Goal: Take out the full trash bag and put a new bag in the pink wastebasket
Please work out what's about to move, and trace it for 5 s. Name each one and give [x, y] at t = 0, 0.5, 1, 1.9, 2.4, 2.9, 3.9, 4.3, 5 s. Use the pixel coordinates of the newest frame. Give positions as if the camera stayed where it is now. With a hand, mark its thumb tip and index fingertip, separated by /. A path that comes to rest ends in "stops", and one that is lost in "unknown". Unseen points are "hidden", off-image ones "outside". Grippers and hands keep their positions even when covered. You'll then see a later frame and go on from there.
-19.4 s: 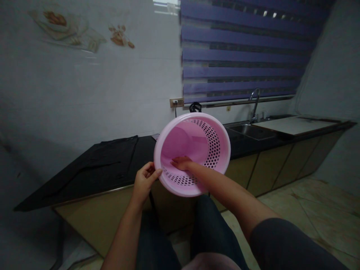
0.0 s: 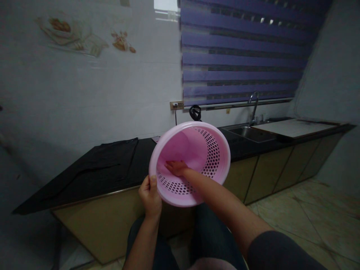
left hand: [154, 175]/[158, 182] [155, 175]/[159, 180] [155, 175]/[159, 182] [154, 175]/[159, 181] [154, 175]/[158, 181] [154, 175]/[159, 181] [154, 174]/[158, 177] [154, 174]/[157, 176] [157, 172]/[158, 173]

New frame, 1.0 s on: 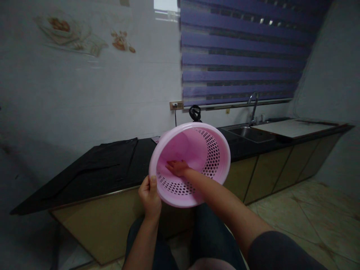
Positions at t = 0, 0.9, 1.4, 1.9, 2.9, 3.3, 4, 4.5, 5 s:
left hand: [153, 175]/[158, 182] [153, 175]/[157, 181] [152, 175]/[157, 181] [152, 176]/[157, 182] [153, 174]/[157, 178] stops

